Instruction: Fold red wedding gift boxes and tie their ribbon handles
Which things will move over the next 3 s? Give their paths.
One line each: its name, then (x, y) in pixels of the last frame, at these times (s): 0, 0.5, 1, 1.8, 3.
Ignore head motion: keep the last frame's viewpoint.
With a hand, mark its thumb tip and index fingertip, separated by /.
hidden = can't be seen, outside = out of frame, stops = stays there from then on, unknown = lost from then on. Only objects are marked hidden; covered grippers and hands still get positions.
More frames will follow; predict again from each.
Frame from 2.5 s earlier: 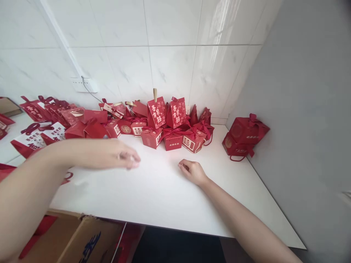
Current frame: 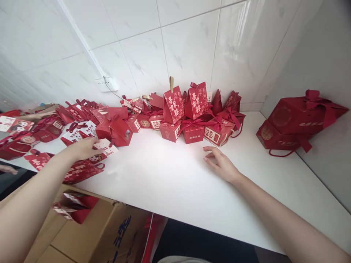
red and white cartoon couple gift box: (100, 152) (144, 139) (200, 153) (208, 143) (201, 144)
left hand: (107, 152)/(101, 146) (135, 140)/(134, 137) (185, 133)/(184, 124) (206, 131)/(204, 129) (195, 134)/(189, 136)
right hand: (206, 158)/(204, 151) (204, 161)/(202, 150) (207, 159)/(211, 136) (211, 153)/(211, 138) (200, 135)/(206, 134)

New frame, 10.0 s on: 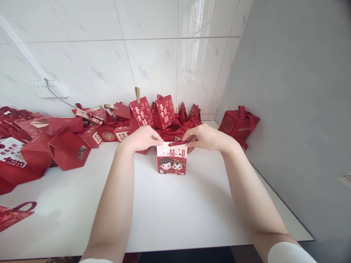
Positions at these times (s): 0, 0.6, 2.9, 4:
red and white cartoon couple gift box: (172, 158) (165, 158) stops
left hand: (163, 144)/(163, 145) (181, 151)/(177, 148) (181, 147)/(177, 145) (171, 140)/(172, 143)
right hand: (190, 144)/(184, 144) (184, 146)/(178, 147) (182, 141)/(176, 142) (179, 141)/(180, 145)

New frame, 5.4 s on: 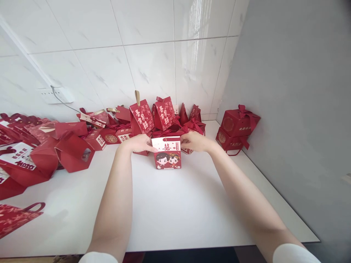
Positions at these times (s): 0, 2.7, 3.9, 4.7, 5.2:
red and white cartoon couple gift box: (167, 153) (174, 129) (176, 129) (166, 126) (169, 122)
left hand: (159, 152)/(154, 151) (163, 127)/(169, 136) (177, 132)/(176, 124) (166, 119)/(163, 118) (169, 120)/(169, 123)
right hand: (183, 147)/(181, 148) (182, 121)/(177, 129) (181, 125)/(188, 137) (177, 135)/(186, 140) (180, 129)/(189, 136)

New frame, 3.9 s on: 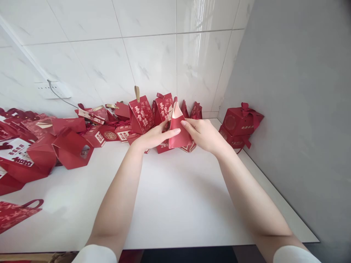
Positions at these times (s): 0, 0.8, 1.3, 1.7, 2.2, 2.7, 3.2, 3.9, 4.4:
red and white cartoon couple gift box: (178, 127) (167, 123) (170, 119) (177, 121) (182, 113) (177, 115) (178, 127) (174, 110) (173, 137)
left hand: (178, 130)/(177, 121) (167, 116)/(163, 115) (170, 117)/(170, 120) (176, 135)/(166, 146) (174, 130)/(165, 136) (171, 121)/(161, 133) (172, 132)/(161, 144) (162, 118)/(162, 127) unknown
right hand: (183, 123)/(190, 135) (178, 133)/(188, 138) (181, 127)/(190, 134) (189, 125)/(199, 131) (193, 120)/(203, 127) (188, 123)/(199, 130) (185, 123)/(196, 132) (190, 115)/(193, 124) (187, 149)/(183, 151)

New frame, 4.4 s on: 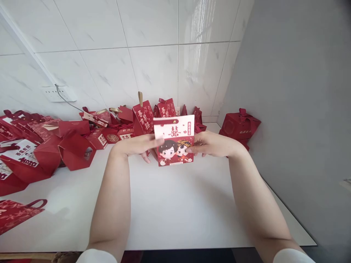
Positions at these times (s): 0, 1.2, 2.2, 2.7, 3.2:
red and white cartoon couple gift box: (174, 140) (162, 137) (172, 139) (173, 139) (172, 146)
right hand: (188, 152)/(184, 153) (185, 143)/(203, 149) (187, 149)/(181, 129) (188, 150)/(185, 131) (184, 152)/(180, 137)

